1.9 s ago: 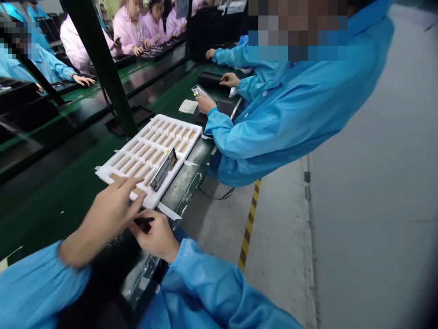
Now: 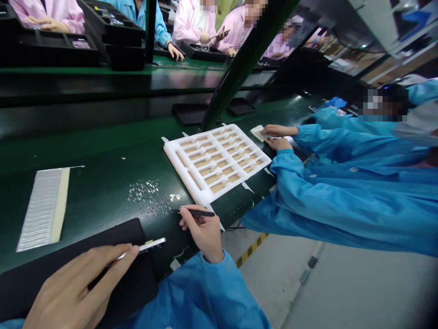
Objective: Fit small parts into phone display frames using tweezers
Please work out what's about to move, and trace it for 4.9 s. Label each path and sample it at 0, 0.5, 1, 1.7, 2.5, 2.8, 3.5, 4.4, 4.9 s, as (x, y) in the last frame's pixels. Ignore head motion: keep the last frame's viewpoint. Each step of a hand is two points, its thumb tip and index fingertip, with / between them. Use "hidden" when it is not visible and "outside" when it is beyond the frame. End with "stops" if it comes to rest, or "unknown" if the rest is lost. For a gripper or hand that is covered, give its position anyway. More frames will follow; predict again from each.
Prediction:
phone display frame with blue strips: (137, 249) (114, 273) (117, 272) (117, 272) (119, 271) (118, 272) stops
black tweezers: (196, 212) (166, 244) (153, 240) (156, 243) (152, 256) (150, 264) (177, 239) (176, 231) (177, 229)
thin white strip: (70, 167) (70, 167) (70, 167) (70, 167) (70, 167) (70, 167) (70, 167) (68, 162) (58, 154)
left hand: (107, 279)/(133, 255) (120, 244)/(134, 244) (118, 246)/(132, 244) (123, 245)/(131, 246) (124, 244)/(132, 244) (116, 245)/(130, 233) (71, 198)/(76, 195) (73, 164)/(72, 163) (61, 157)/(60, 155)
right hand: (181, 208)/(180, 209) (148, 245)/(144, 251) (135, 243)/(135, 248) (139, 243)/(136, 248) (138, 253)/(128, 252) (138, 257)/(126, 256) (157, 236)/(151, 236) (163, 227)/(157, 227) (167, 224)/(160, 225)

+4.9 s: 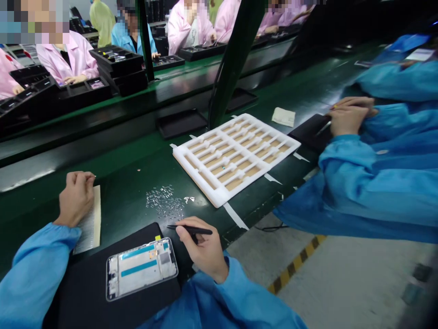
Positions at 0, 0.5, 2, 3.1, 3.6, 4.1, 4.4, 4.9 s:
phone display frame with blue strips: (142, 269) (151, 262) (149, 267) hidden (163, 129) (162, 129) (153, 136) (153, 136)
black tweezers: (192, 229) (178, 273) (170, 252) (193, 278) (187, 267) (194, 264) (218, 229) (205, 211)
left hand: (92, 179)/(92, 177) (151, 263)/(154, 264) (130, 266)/(146, 250) unknown
right hand: (181, 225)/(175, 227) (164, 263)/(157, 258) (170, 255)/(158, 243) (182, 251)/(183, 260) (179, 245)/(182, 256) (185, 246)/(184, 250) (243, 224)/(200, 219) (192, 208)/(192, 204)

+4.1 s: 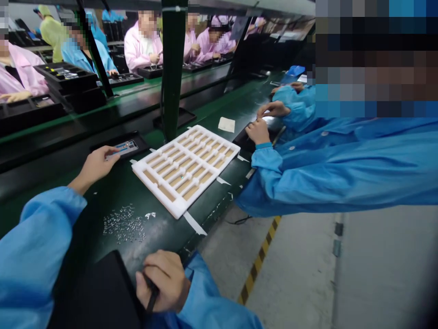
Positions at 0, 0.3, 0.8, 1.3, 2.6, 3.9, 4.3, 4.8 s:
phone display frame with blue strips: (121, 149) (62, 181) stops
black tweezers: (152, 294) (172, 248) (165, 229) (161, 236) (161, 230) (163, 226) (161, 229) (162, 230)
left hand: (122, 157)/(119, 155) (128, 266)/(126, 274) (124, 281)/(129, 284) (127, 281)/(130, 285) (125, 282)/(130, 284) (125, 283)/(131, 282) (124, 282)/(130, 282) (122, 278)/(127, 273)
right hand: (142, 276)/(143, 279) (190, 238)/(158, 239) (152, 228)/(153, 223) (147, 236)/(145, 233) (151, 230)/(148, 227) (151, 225)/(151, 222) (152, 227)/(149, 224) (149, 230)/(149, 229)

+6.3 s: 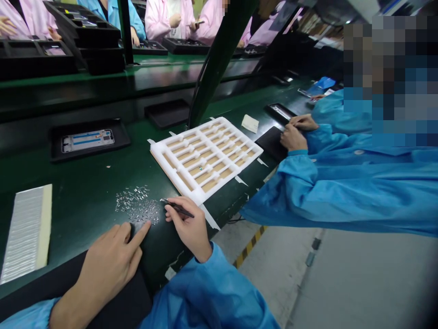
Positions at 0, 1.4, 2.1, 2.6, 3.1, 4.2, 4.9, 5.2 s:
left hand: (133, 239)/(148, 223) (133, 235)/(152, 217) (140, 231)/(158, 214) (140, 232)/(157, 213) (139, 229)/(154, 210) stops
right hand: (166, 205)/(165, 201) (165, 213)/(167, 214) (169, 209)/(170, 209) stops

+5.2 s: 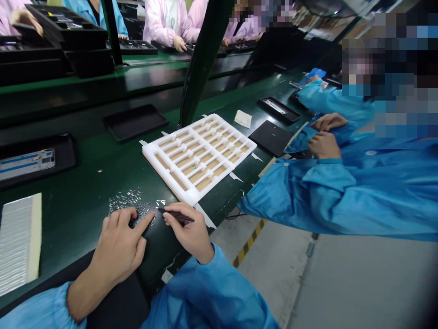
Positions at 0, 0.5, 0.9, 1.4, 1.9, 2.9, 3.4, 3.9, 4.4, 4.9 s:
left hand: (136, 231)/(152, 214) (137, 229)/(153, 213) (138, 228)/(154, 213) (137, 229)/(152, 213) (136, 227)/(145, 206) stops

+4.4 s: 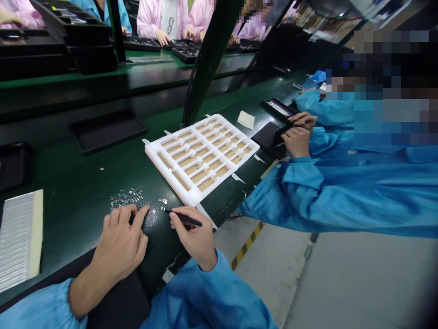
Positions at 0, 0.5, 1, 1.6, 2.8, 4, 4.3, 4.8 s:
black tweezers: (183, 218) (182, 218) (178, 211) (180, 212) (175, 215) (181, 216) stops
right hand: (172, 214)/(170, 212) (172, 216)/(169, 214) (163, 209)/(164, 209) (165, 209)/(166, 208) (161, 213)/(159, 213) (170, 213)/(168, 210) stops

